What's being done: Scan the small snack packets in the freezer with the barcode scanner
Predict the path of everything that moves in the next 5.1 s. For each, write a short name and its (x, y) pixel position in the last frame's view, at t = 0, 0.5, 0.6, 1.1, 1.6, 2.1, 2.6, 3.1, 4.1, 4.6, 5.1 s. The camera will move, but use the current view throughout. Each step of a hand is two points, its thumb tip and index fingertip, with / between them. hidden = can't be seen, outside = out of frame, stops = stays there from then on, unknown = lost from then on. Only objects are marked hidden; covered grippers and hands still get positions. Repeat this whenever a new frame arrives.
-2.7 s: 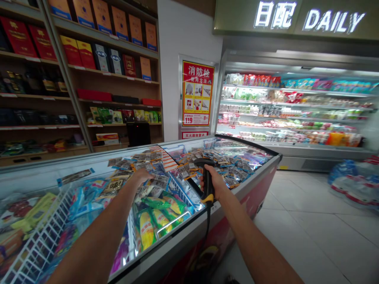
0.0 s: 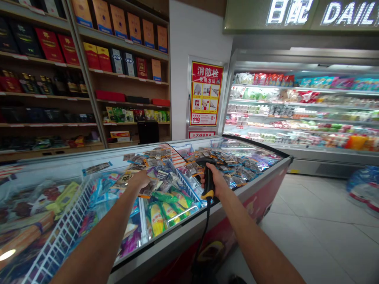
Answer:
black and yellow barcode scanner: (208, 176) (216, 172) (216, 172) (217, 170) (220, 169) (227, 170) (217, 171) (215, 172) (210, 168) (215, 173) (204, 167)
small orange-edged snack packet: (149, 187) (180, 170) (185, 166) (194, 162) (195, 164) (208, 170) hidden hidden hidden hidden hidden
small orange-edged snack packet: hidden hidden hidden hidden hidden hidden hidden (150, 181) (185, 163) (186, 158) (187, 159)
right hand: (207, 164)/(205, 171) (216, 160)/(211, 167) (217, 160)/(212, 166) (218, 159)/(212, 165) (221, 157)/(217, 163) (227, 158)/(222, 164) (217, 160)/(214, 166) (215, 161)/(213, 167) (210, 157)/(207, 163) (215, 160)/(210, 166) (204, 156)/(199, 162)

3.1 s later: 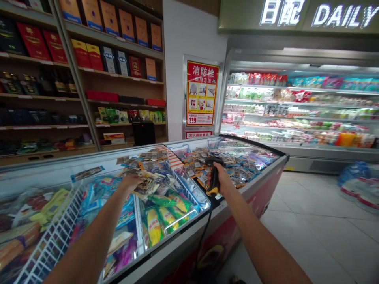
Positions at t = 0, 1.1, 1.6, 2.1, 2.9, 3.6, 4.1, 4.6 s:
black and yellow barcode scanner: (214, 174) (208, 170) (214, 176) (202, 170) (222, 169) (208, 169) (210, 170) (212, 171)
small orange-edged snack packet: (145, 185) (183, 165) (183, 159) (185, 160) (198, 164) hidden hidden hidden
left hand: (145, 180)/(141, 180) (181, 167)/(182, 163) (186, 165)/(183, 157) (187, 166)/(186, 159) (205, 170)/(204, 163) (154, 167)/(151, 166) unknown
right hand: (214, 163)/(212, 169) (209, 159)/(205, 165) (214, 161)/(209, 168) (203, 158)/(198, 164) (223, 157)/(218, 162) (208, 158)/(204, 163) (210, 159)/(206, 164) (212, 159)/(208, 165)

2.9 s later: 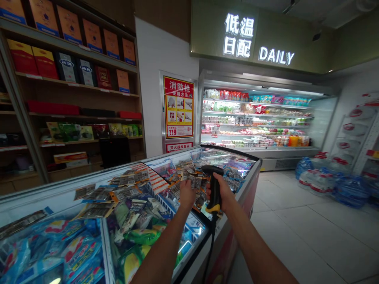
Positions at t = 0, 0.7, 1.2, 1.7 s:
black and yellow barcode scanner: (214, 187) (199, 189) (202, 190) (204, 191)
left hand: (194, 189)/(192, 181) (133, 195)/(128, 195) unknown
right hand: (214, 174)/(209, 180) (198, 177)/(194, 183) (200, 178)/(196, 184) (202, 178)/(199, 184)

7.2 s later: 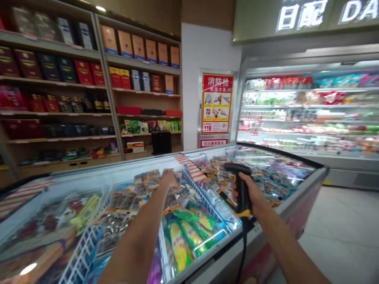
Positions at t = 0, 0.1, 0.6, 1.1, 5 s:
black and yellow barcode scanner: (242, 187) (243, 187) (249, 189) (249, 190) (261, 187)
small orange-edged snack packet: (175, 178) (177, 176) (207, 178) (199, 171) hidden
left hand: (177, 184)/(175, 173) (178, 181)/(177, 171) (203, 179)/(203, 170) (195, 171)/(195, 169) (236, 182)/(223, 172)
right hand: (238, 174)/(234, 179) (240, 174)/(236, 179) (247, 174)/(242, 179) (248, 176)/(242, 181) (260, 174)/(254, 179)

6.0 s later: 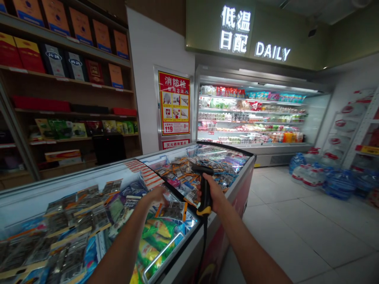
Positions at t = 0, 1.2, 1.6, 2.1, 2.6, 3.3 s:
black and yellow barcode scanner: (205, 188) (189, 188) (197, 188) (196, 191) (195, 192) (191, 194)
small orange-edged snack packet: hidden hidden hidden (124, 215) (126, 214) (149, 185)
right hand: (204, 174)/(199, 180) (188, 174)/(185, 181) (195, 174)/(193, 181) (195, 178)/(192, 184) (193, 179)/(191, 185) (189, 180)/(186, 186)

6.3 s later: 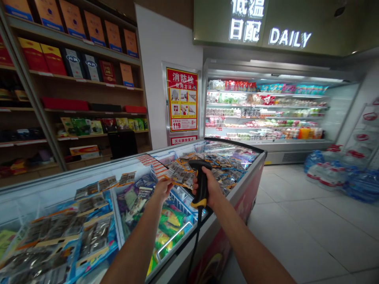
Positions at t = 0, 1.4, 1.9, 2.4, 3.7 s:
black and yellow barcode scanner: (201, 181) (204, 180) (206, 181) (205, 181) (213, 179)
small orange-edged snack packet: (127, 178) (127, 178) (148, 186) (164, 174) (189, 162)
left hand: (173, 180)/(170, 178) (143, 181)/(141, 178) (151, 181)/(148, 180) (157, 177)/(156, 175) (187, 169)/(185, 167)
right hand: (203, 168)/(197, 174) (204, 168)/(200, 173) (206, 168)/(202, 174) (205, 168)/(200, 174) (214, 166)/(209, 172)

